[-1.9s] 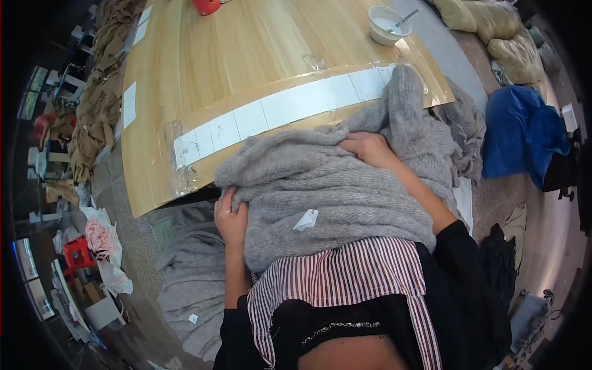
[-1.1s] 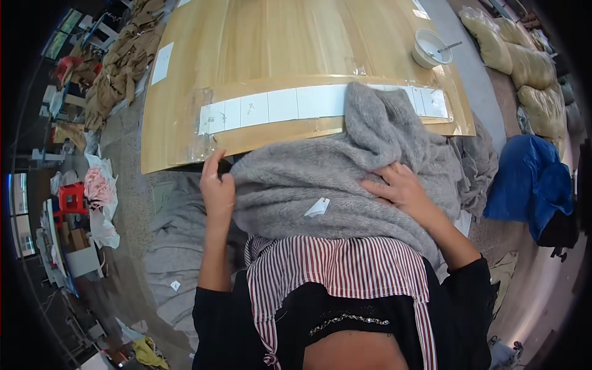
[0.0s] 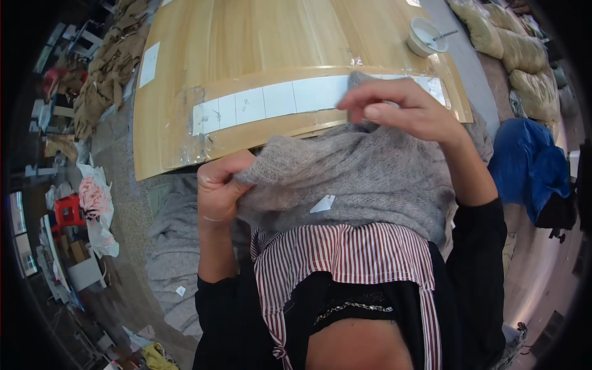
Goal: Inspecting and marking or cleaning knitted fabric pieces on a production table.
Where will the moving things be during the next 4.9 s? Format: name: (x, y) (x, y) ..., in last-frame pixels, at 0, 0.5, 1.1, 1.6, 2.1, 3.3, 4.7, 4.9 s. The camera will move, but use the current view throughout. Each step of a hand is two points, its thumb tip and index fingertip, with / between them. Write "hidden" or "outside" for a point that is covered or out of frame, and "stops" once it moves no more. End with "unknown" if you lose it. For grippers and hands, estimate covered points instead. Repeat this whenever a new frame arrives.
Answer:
grey knitted sweater: (342, 176) (363, 168) (327, 168) (322, 147) (346, 149) (332, 157) (318, 151) (318, 152)
thin metal marking stick: (428, 43) (428, 43) (428, 43) (428, 43) (428, 43) (341, 68) (283, 81) (283, 75)
left hand: (254, 177)/(257, 164) (296, 154)/(291, 133) (139, 127)/(145, 114) (202, 119)/(202, 115) (208, 118)/(198, 110) (319, 133)/(315, 111) (312, 125)/(318, 108) (311, 127)/(317, 111)
right hand: (369, 117)/(348, 108) (299, 145)/(307, 141) (501, 92)/(488, 58) (370, 73)/(373, 80) (422, 64)/(432, 65) (360, 42)/(353, 55) (280, 65)/(282, 74) (279, 58)/(280, 68)

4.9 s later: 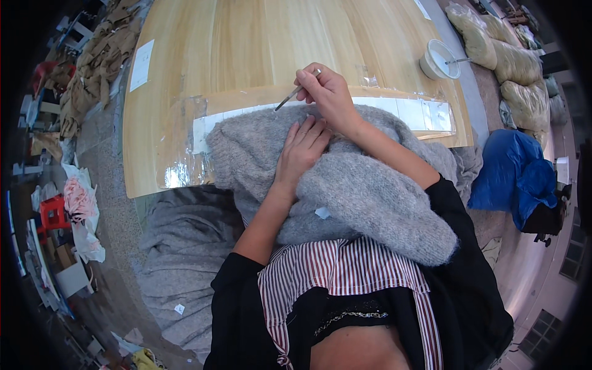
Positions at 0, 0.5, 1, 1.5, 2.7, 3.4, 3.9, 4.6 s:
grey knitted sweater: (328, 176) (322, 179) (330, 181) (326, 172) (277, 40) (275, 29) (285, 27) (291, 15)
thin metal marking stick: (296, 92) (257, 104) (281, 86) (456, 62) hidden hidden hidden hidden
left hand: (322, 148)/(329, 132) (332, 156)/(334, 133) (318, 156)/(322, 139) (240, 185)/(234, 172) (191, 52)/(188, 47) (183, 47)/(187, 53) (215, 65)/(211, 72) (168, 52)/(176, 61)
right hand: (297, 74)/(296, 85) (256, 91)/(260, 98) (291, 65)/(286, 75) (447, 60)/(450, 64) (303, 28)/(288, 25) (392, 48)/(389, 51) (356, 71)/(345, 48) (304, 53)/(303, 47)

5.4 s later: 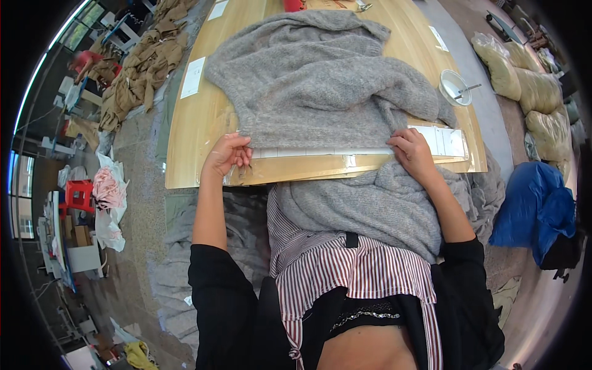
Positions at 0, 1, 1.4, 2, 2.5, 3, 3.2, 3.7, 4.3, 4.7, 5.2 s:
thin metal marking stick: hidden (467, 89) (457, 94) (351, 124) (343, 121) (322, 121) (319, 124) (293, 124) (296, 117) (477, 87) hidden
left hand: (249, 139)/(247, 145) (245, 145)/(240, 141) (355, 173)/(352, 154) (377, 173)/(371, 147) (376, 171)/(370, 147) (373, 172)/(370, 152) (373, 173)/(371, 153) (375, 170)/(371, 149) (374, 170)/(371, 150) (337, 113)/(330, 94) (260, 66)/(233, 55)
right hand: (396, 149)/(391, 143) (465, 86)/(465, 86) (464, 92)/(457, 90) (350, 119)/(349, 123) (343, 112)/(341, 118) (319, 118)/(319, 124) (316, 119)/(316, 123) (289, 121)/(289, 126) (290, 114)/(289, 117) (475, 83)/(474, 82) (437, 105)/(442, 95)

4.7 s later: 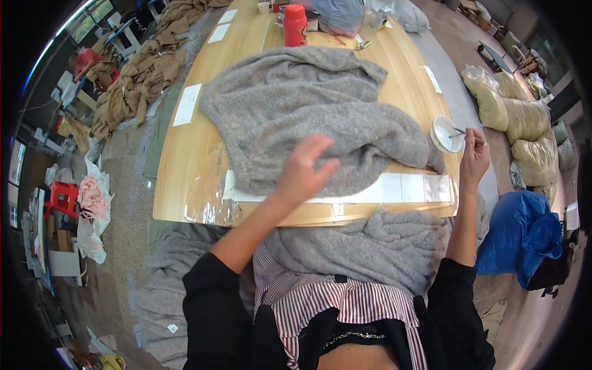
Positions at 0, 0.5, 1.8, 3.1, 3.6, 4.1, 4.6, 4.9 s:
grey knitted sweater: (310, 116) (309, 125) (190, 295) (182, 338) stops
grey knitted sweater: (356, 252) (356, 252) (356, 252) (442, 196) (508, 249) (381, 282) (355, 252) (353, 242)
left hand: (330, 162)/(324, 142) (256, 101)/(230, 87) (217, 313)/(207, 314) (388, 259)/(396, 216) (409, 168)/(417, 164) (413, 301)/(422, 301) (291, 277)/(299, 273) outside
right hand: (467, 133)/(466, 131) (427, 155)/(433, 144) (358, 255)/(349, 230) unknown

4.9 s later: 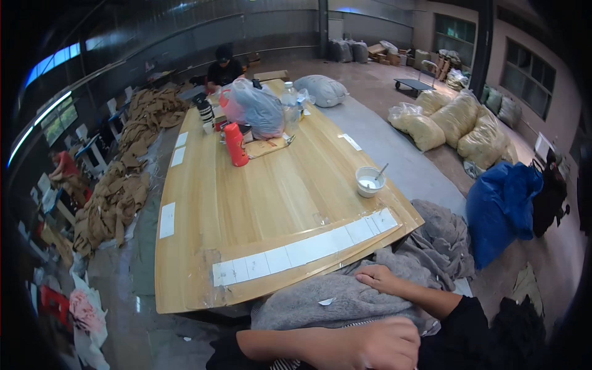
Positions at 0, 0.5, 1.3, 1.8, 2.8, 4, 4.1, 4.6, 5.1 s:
grey knitted sweater: (338, 298) (335, 289) (397, 264) (367, 274) (316, 302) (318, 303) (319, 303) (318, 283) (350, 294)
left hand: outside (445, 353)/(443, 339) (496, 314)/(488, 306) (491, 302)/(483, 298) (415, 326)/(414, 314) (270, 319)/(262, 316) (268, 320)/(260, 318) (235, 315)/(220, 310) (292, 309)/(291, 280)
right hand: (358, 279)/(356, 278) (362, 268)/(360, 270) (355, 266)/(355, 269) (355, 273)/(354, 274) (357, 265)/(355, 267) (360, 279)/(351, 268) (358, 277)/(349, 268) (402, 229)/(396, 219) (357, 263)/(330, 249)

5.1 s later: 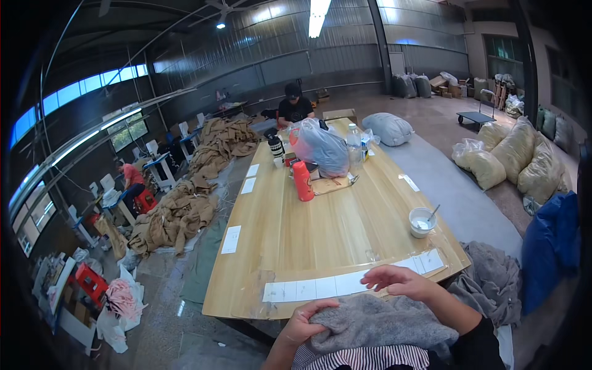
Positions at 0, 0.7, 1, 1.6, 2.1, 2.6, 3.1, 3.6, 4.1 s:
grey knitted sweater: (379, 324) (413, 314) (416, 313) (353, 311) (349, 315) (359, 312) (377, 315) (366, 313) (356, 320)
thin metal marking stick: hidden hidden hidden hidden hidden hidden (422, 224) (434, 214) (344, 274)
left hand: (325, 329)/(330, 303) (339, 318)/(338, 308) (328, 314)/(327, 307) (263, 291)/(265, 288) (276, 292)/(277, 290) (329, 303)/(325, 292) (347, 311)/(347, 297) (353, 308)/(352, 295) (356, 308)/(355, 295)
right hand: (389, 294)/(369, 280) (342, 321)/(335, 317) (343, 319)/(336, 317) (408, 259)/(409, 255) (398, 273)/(400, 271) (397, 271)/(400, 268) (418, 223)/(423, 219) (435, 208)/(431, 213) (343, 267)/(344, 273)

